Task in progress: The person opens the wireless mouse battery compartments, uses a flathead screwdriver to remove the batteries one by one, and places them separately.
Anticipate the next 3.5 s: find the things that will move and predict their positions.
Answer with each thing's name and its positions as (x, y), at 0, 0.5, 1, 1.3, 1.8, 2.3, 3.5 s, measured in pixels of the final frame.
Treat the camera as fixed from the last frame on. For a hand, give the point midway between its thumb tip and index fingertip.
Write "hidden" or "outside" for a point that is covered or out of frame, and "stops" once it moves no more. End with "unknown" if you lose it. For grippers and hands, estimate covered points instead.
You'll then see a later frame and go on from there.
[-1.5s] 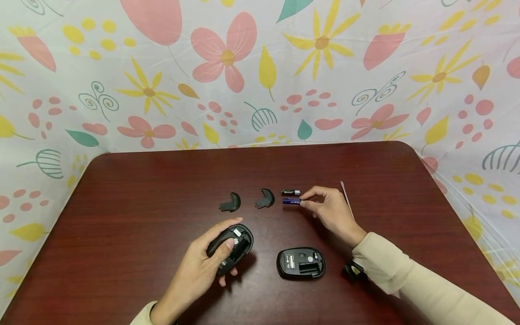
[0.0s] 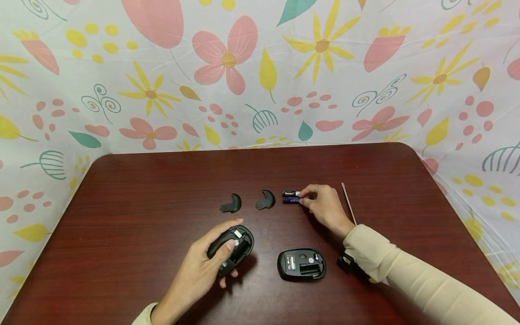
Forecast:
black wireless mouse: (232, 249) (230, 249) (230, 246) (234, 252) (240, 259) (243, 261) (247, 265)
left hand: (248, 231) (246, 230) (249, 243) (249, 254) (254, 261) (258, 261) (263, 265)
right hand: (308, 199) (308, 197) (311, 198) (316, 197) (322, 198) (323, 200) (322, 203)

